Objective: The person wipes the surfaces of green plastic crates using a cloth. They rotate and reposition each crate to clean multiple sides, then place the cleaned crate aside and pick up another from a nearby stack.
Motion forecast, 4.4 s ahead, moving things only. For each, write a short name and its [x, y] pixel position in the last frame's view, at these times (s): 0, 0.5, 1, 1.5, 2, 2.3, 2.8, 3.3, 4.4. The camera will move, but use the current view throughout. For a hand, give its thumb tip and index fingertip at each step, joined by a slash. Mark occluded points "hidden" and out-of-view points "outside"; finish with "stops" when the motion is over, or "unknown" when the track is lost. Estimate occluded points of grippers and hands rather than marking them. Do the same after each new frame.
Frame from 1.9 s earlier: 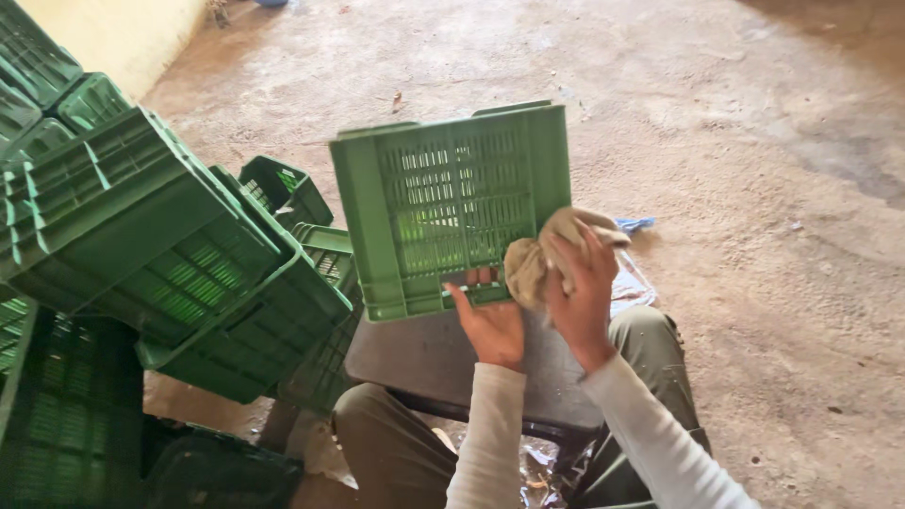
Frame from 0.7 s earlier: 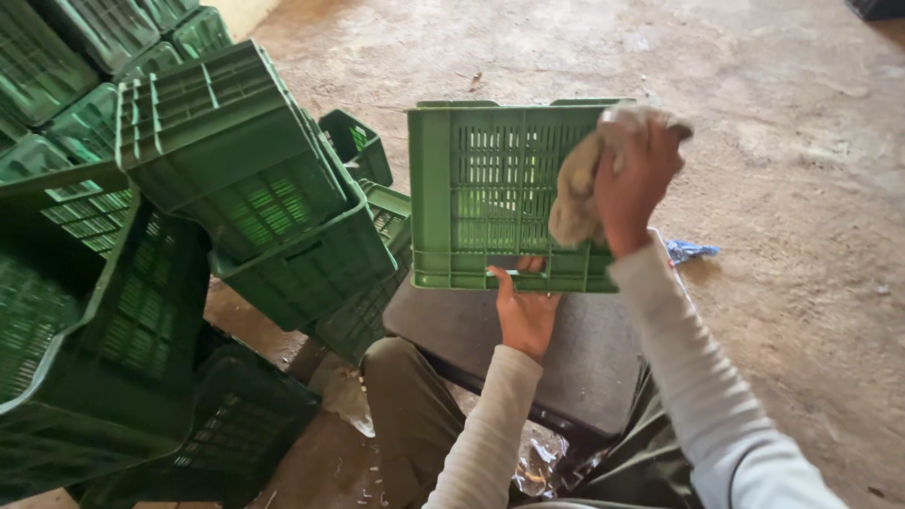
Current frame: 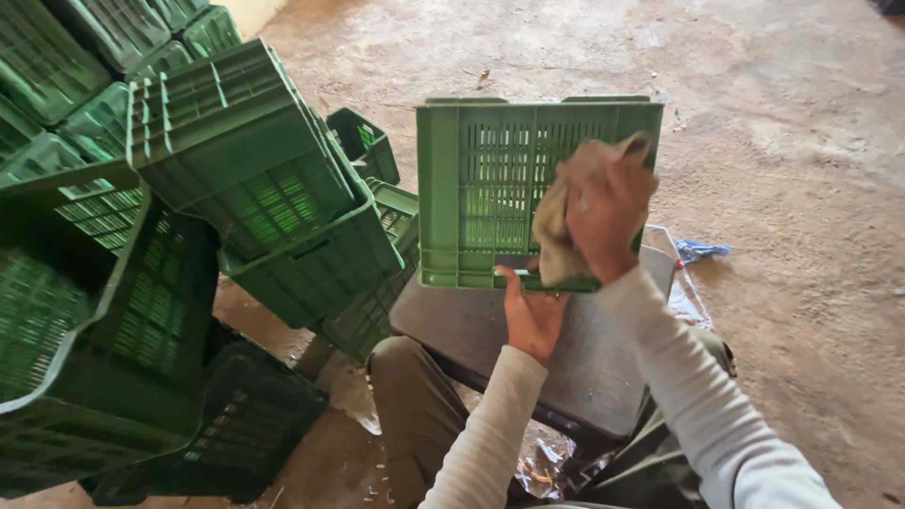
green plastic crate: [534, 194] [534, 192] [528, 180] [523, 179] [522, 181] [491, 188] [502, 189] [549, 182] [571, 189]
beige cloth: [577, 212] [571, 203] [566, 183] [566, 146] [595, 229] [557, 111] [504, 226] [517, 160] [475, 231]
left hand: [497, 267]/[543, 253] [494, 266]/[543, 250] [486, 262]/[540, 246] [483, 259]/[535, 240] [487, 266]/[536, 245] [471, 274]/[520, 249] [489, 277]/[522, 257] [514, 277]/[555, 265] [525, 281]/[567, 268]
right hand: [572, 175]/[565, 168] [547, 217]/[555, 183] [554, 190]/[553, 174] [595, 144]/[611, 118] [614, 219]/[631, 196] [586, 78]/[599, 73] [481, 258]/[482, 251] [482, 170]/[484, 162] [417, 260]/[413, 251]

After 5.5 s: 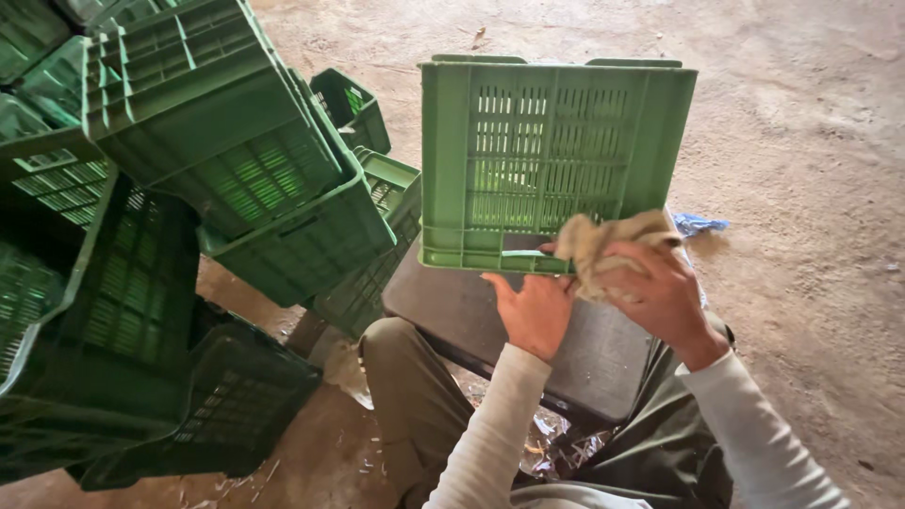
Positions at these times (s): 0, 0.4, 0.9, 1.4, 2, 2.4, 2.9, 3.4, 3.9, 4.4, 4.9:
green plastic crate: [552, 165] [556, 189] [544, 197] [540, 204] [533, 232] [527, 221] [526, 219] [527, 206] [527, 206] [546, 209] [557, 207]
beige cloth: [608, 252] [486, 246] [502, 153] [521, 287] [582, 206] [583, 348] [665, 300] [603, 236] [626, 256] [684, 218] [741, 112]
left hand: [484, 265]/[553, 239] [510, 289]/[540, 258] [484, 296]/[552, 269] [496, 304]/[536, 281] [477, 338]/[536, 310] [478, 345]/[528, 325] [483, 365]/[535, 340] [505, 364]/[557, 380] [315, 271]/[359, 268] [437, 281]/[461, 260] [651, 413]/[659, 351]
right hand: [600, 289]/[599, 278] [458, 291]/[451, 274] [506, 121]/[516, 110] [508, 310]/[515, 295] [616, 214]/[627, 205] [606, 352]/[621, 336] [717, 287]/[730, 282] [633, 215]/[640, 191] [668, 264]/[692, 239] [733, 218]/[750, 211] [797, 101]/[803, 97]

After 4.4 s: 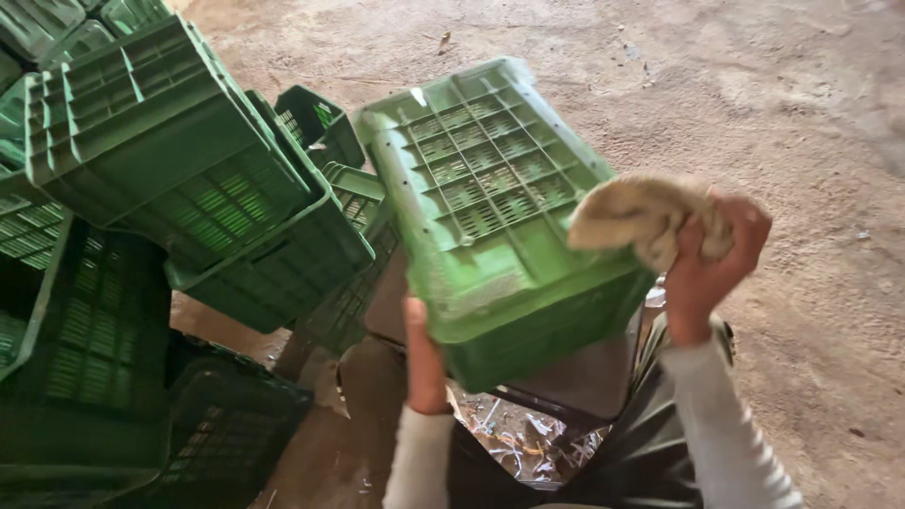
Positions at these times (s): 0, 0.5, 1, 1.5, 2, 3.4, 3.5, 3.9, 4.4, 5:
green plastic crate: [506, 226] [513, 227] [524, 228] [520, 238] [537, 249] [584, 206] [600, 200] [598, 210] [606, 204] [616, 207]
beige cloth: [648, 219] [695, 107] [768, 318] [746, 282] [642, 307] [698, 258] [604, 232] [545, 257] [579, 247] [577, 255]
left hand: [407, 304]/[432, 279] [630, 429]/[632, 362] [298, 206]/[312, 203] [336, 258]/[331, 245] [450, 384]/[466, 378] [508, 195]/[476, 179] [514, 194]/[482, 179] [522, 209]/[486, 187] [556, 217]/[506, 188] [543, 219]/[515, 195]
right hand: [695, 216]/[710, 208] [746, 93]/[751, 89] [800, 341]/[818, 331] [756, 273]/[759, 273] [665, 295]/[682, 282] [707, 271]/[769, 230] [592, 263]/[686, 204] [511, 299]/[528, 256] [556, 263]/[570, 231] [563, 272]/[580, 237]

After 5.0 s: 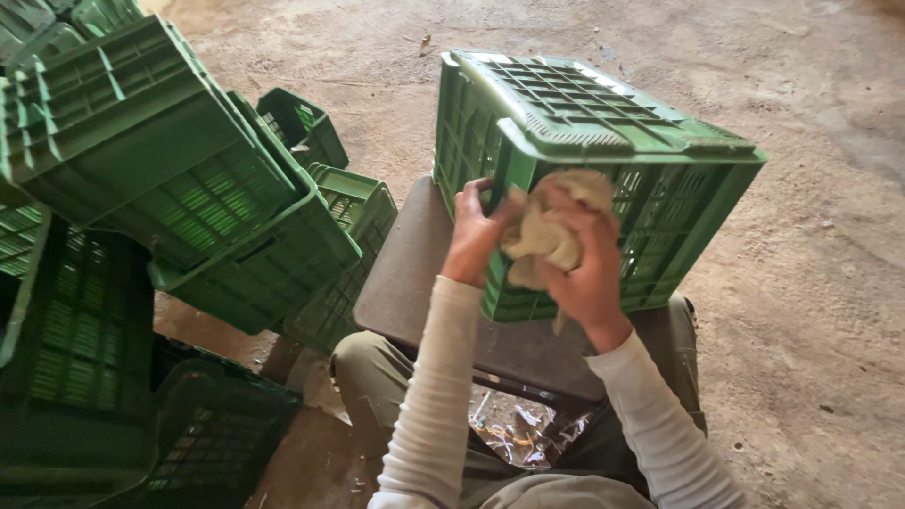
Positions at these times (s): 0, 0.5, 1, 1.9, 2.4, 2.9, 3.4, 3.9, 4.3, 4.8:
green plastic crate: [588, 181] [583, 182] [589, 182] [586, 182] [577, 181] [568, 186] [517, 185] [486, 184] [483, 190] [477, 188]
beige cloth: [554, 229] [545, 275] [559, 240] [618, 213] [555, 302] [600, 206] [538, 280] [559, 218] [563, 261] [599, 162]
left hand: [522, 199]/[495, 179] [533, 188]/[484, 184] [530, 197]/[498, 188] [544, 212]/[493, 187] [525, 202]/[485, 188] [519, 219]/[476, 198] [453, 203]/[420, 197] [494, 232]/[448, 215] [493, 252]/[442, 230] [500, 278]/[442, 242]
right hand: [542, 247]/[556, 211] [520, 315]/[528, 277] [556, 225]/[581, 197] [614, 206]/[658, 185] [563, 313]/[578, 290] [633, 184]/[656, 173] [569, 282]/[576, 265] [562, 232]/[582, 205] [570, 270]/[587, 251] [609, 134]/[628, 123]

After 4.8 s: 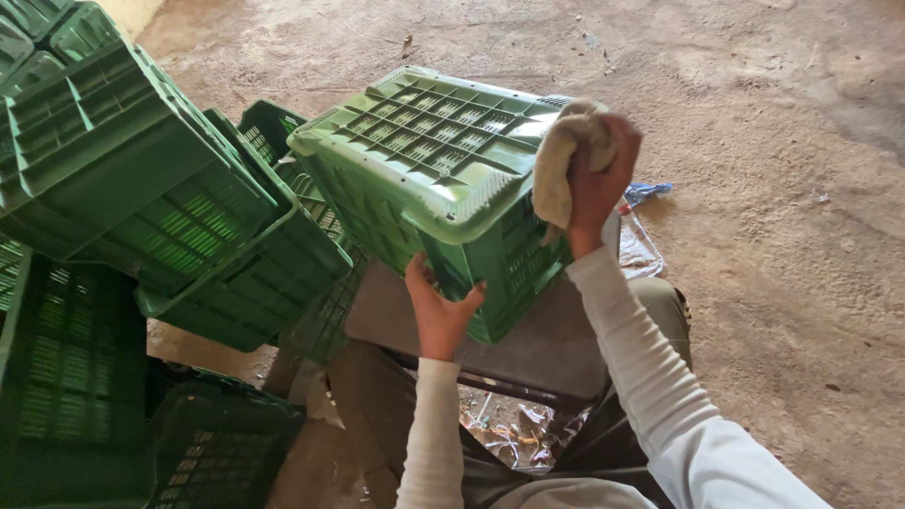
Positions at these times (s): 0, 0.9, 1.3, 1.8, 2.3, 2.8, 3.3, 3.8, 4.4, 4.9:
green plastic crate: [452, 195] [462, 193] [494, 176] [469, 205] [461, 203] [465, 203] [463, 204] [461, 199] [470, 199] [476, 195]
beige cloth: [571, 161] [579, 261] [609, 191] [569, 219] [568, 211] [567, 265] [559, 176] [557, 268] [531, 245] [511, 216]
left hand: [481, 284]/[421, 252] [491, 262]/[419, 238] [487, 215]/[414, 184] [412, 282]/[369, 244] [411, 283]/[368, 245] [411, 281]/[368, 244] [407, 281]/[361, 240] [408, 284]/[359, 242] [418, 282]/[367, 241] [432, 266]/[378, 226]
right hand: [579, 132]/[598, 120] [591, 260]/[600, 245] [626, 163]/[645, 154] [585, 205]/[598, 187] [592, 186]/[604, 168] [582, 265]/[591, 246] [580, 146]/[591, 133] [575, 261]/[581, 243] [540, 252]/[547, 236] [518, 204]/[529, 192]

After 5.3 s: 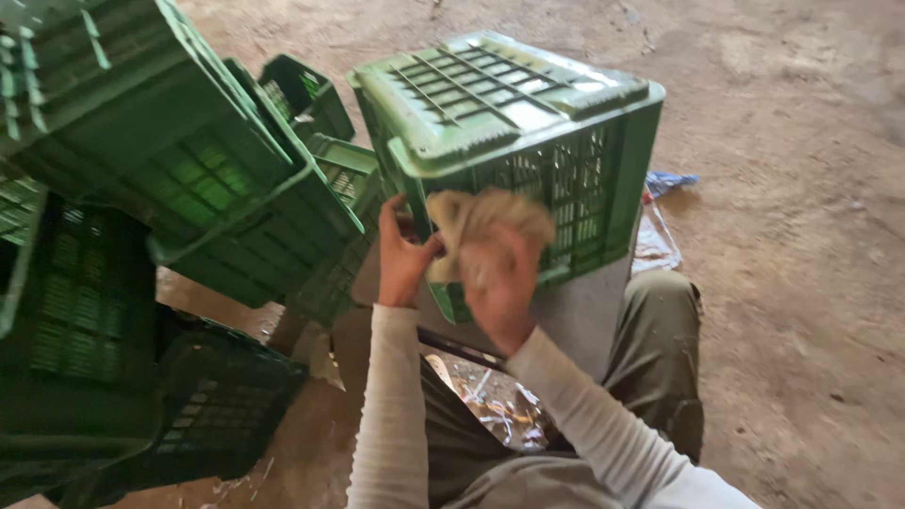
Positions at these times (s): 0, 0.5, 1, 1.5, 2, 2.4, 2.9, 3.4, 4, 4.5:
green plastic crate: [509, 170] [491, 175] [475, 181] [487, 184] [470, 183] [466, 188] [638, 136] [790, 187] outside [873, 338]
beige cloth: [484, 230] [526, 173] [513, 263] [514, 170] [475, 216] [646, 118] outside outside outside [836, 324]
left hand: [445, 238]/[408, 199] [473, 218]/[426, 193] [469, 218]/[425, 194] [481, 225]/[440, 194] [497, 296]/[443, 255] [508, 301]/[440, 268] [597, 113]/[517, 83] [782, 197]/[749, 149] [846, 262]/[849, 217] [290, 133]/[269, 131]
right hand: [473, 260]/[473, 251] [514, 185]/[527, 173] [503, 285]/[506, 275] [499, 167]/[503, 155] [440, 161]/[433, 146] [694, 80]/[698, 66] outside outside outside [829, 317]/[839, 312]

